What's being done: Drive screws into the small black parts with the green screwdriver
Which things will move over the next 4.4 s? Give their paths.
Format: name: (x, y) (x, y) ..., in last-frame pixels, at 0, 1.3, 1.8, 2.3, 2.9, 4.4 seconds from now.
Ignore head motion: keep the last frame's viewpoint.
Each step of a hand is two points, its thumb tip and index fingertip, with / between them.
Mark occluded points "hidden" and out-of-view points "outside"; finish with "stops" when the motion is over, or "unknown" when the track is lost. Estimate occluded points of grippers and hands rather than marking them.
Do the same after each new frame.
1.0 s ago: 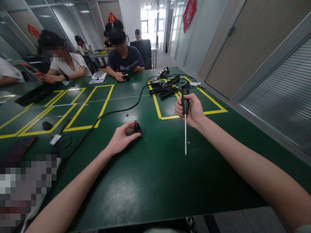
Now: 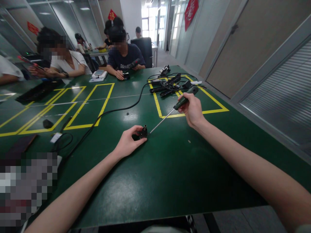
small black part: (142, 133) (135, 130) (136, 131) (139, 130) (143, 131) (141, 133)
left hand: (146, 139)/(146, 131) (140, 132)/(139, 134) (139, 134)/(140, 135) (142, 133)/(145, 127) (140, 130)/(144, 135) (145, 137)/(143, 132)
right hand: (182, 91)/(182, 100) (184, 90)/(182, 99) (184, 90)/(182, 100) (185, 90)/(183, 99) (186, 89)/(183, 99) (175, 98)/(183, 103)

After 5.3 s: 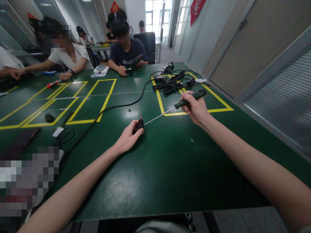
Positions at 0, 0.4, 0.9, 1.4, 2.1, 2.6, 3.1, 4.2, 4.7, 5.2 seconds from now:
green-handled screwdriver: (177, 106) (177, 106) (176, 104) (175, 105) (176, 106) (177, 107) (172, 107) stops
left hand: (143, 129)/(142, 126) (143, 129)/(143, 126) (142, 129)/(143, 127) (142, 133)/(146, 131) (141, 134)/(145, 131) (144, 134)/(146, 129) (140, 131)/(139, 126) (138, 134)/(137, 126) (137, 131)/(137, 125) (137, 131)/(138, 125)
right hand: (180, 92)/(183, 101) (178, 96)/(184, 100) (180, 93)/(183, 96) (178, 97)/(179, 99) (182, 99)/(181, 99) (178, 92)/(186, 97) (182, 92)/(184, 95) (180, 92)/(183, 99) (184, 86)/(186, 99) (183, 87)/(185, 99)

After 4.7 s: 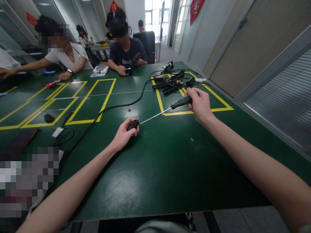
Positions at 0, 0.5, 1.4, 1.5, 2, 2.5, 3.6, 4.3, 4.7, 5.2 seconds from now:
green-handled screwdriver: (173, 106) (172, 107) (173, 110) (172, 110) (172, 110) (171, 110) (182, 105) (174, 106) (172, 107) (171, 107)
small black part: (133, 125) (134, 124) (139, 129) (138, 129) (137, 129) (135, 127) stops
left hand: (137, 131)/(137, 125) (137, 131)/(138, 125) (143, 133)/(142, 130) (142, 133)/(141, 131) (141, 133)/(140, 132) (140, 131)/(139, 130) (141, 136)/(139, 128) stops
right hand: (184, 86)/(186, 98) (183, 87)/(185, 98) (176, 94)/(180, 102) (174, 99)/(180, 103) (175, 100)/(178, 103) (174, 98)/(177, 102) (189, 86)/(189, 96) (184, 86)/(184, 97) (178, 90)/(182, 99) (177, 92)/(179, 99)

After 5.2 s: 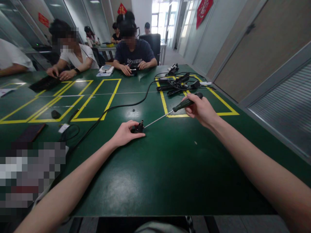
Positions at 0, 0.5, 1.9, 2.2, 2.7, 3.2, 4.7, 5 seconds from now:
left hand: (145, 135)/(142, 130) (146, 136)/(142, 132) (147, 135)/(142, 133) (147, 135)/(140, 134) (146, 134)/(140, 134) (145, 134)/(138, 135) (145, 136)/(146, 130) (146, 136)/(147, 130)
right hand: (183, 94)/(184, 102) (186, 90)/(184, 102) (182, 103)/(185, 102) (186, 90)/(187, 104) (182, 95)/(187, 103) (180, 100)/(186, 102) (186, 93)/(190, 101) (185, 93)/(190, 101)

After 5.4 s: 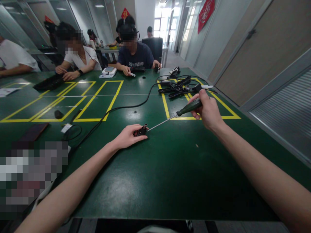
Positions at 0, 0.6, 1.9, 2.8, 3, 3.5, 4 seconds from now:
right hand: (195, 89)/(190, 105) (185, 98)/(190, 109) (184, 105)/(189, 108) (186, 97)/(189, 108) (183, 104)/(189, 108) (184, 105)/(189, 108) (184, 107)/(189, 108)

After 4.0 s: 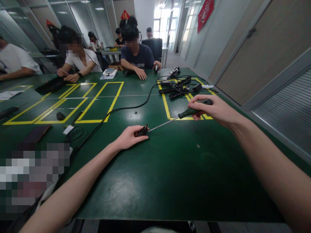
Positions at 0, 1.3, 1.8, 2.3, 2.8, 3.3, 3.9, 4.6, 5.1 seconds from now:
green-handled screwdriver: (181, 115) (187, 112) (187, 112) (187, 112) (189, 111) (190, 109) (192, 107) (192, 109) (187, 112)
small black part: (143, 132) (93, 111) (86, 115) (85, 115) (85, 116) (85, 115) (87, 112) (142, 132) (145, 133)
left hand: (148, 138)/(149, 132) (101, 111)/(93, 112) (91, 116)/(86, 113) (92, 117)/(87, 115) (92, 117)/(86, 114) (92, 117)/(86, 115) (95, 113)/(90, 110) (147, 138)/(151, 128) (151, 140)/(149, 134)
right hand: (185, 107)/(190, 108) (191, 97)/(196, 102) (193, 98)/(196, 102) (194, 98)/(197, 102) (196, 97)/(198, 100) (198, 95)/(201, 98) (202, 92)/(204, 97) (200, 95)/(202, 98) (195, 99)/(196, 103)

